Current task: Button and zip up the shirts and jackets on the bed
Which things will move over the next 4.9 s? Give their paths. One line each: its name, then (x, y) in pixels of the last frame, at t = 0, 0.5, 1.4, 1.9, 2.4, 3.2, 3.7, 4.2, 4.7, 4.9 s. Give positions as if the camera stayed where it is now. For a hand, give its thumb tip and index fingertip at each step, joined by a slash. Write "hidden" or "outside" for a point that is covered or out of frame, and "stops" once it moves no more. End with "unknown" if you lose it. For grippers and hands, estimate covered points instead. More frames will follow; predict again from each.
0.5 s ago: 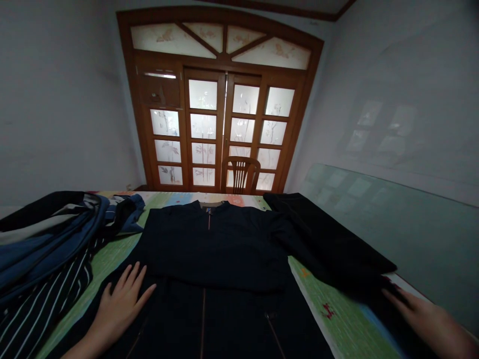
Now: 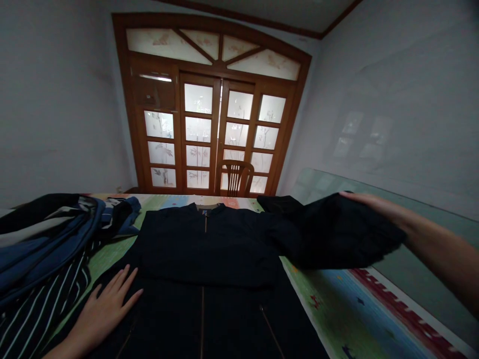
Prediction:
dark navy zip jacket: (205, 277) (201, 281) (201, 272) (203, 273) (219, 275) (219, 265) stops
left hand: (136, 294)/(138, 275) (119, 270)/(129, 259) (120, 270)/(122, 260) (120, 267)/(120, 265) (135, 279)/(124, 288) unknown

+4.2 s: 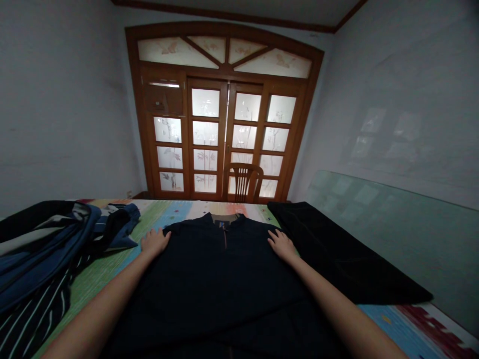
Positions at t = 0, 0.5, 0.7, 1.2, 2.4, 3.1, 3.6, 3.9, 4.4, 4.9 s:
dark navy zip jacket: (225, 285) (223, 284) (223, 285) (224, 282) (225, 295) stops
left hand: (170, 232)/(161, 231) (185, 225)/(187, 223) (192, 226)/(189, 221) (178, 223)/(183, 223) (196, 259)/(205, 252) (177, 238)/(186, 225) (212, 245)/(219, 240) (212, 238)/(216, 237) (199, 256)/(212, 248) (214, 233)/(213, 223)
right hand: (269, 239)/(269, 232) (262, 230)/(260, 219) (255, 227)/(259, 222) (264, 227)/(262, 228) (254, 255)/(240, 249) (270, 244)/(263, 235) (264, 248)/(258, 233) (249, 237)/(248, 234) (260, 266)/(248, 247) (249, 237)/(251, 227)

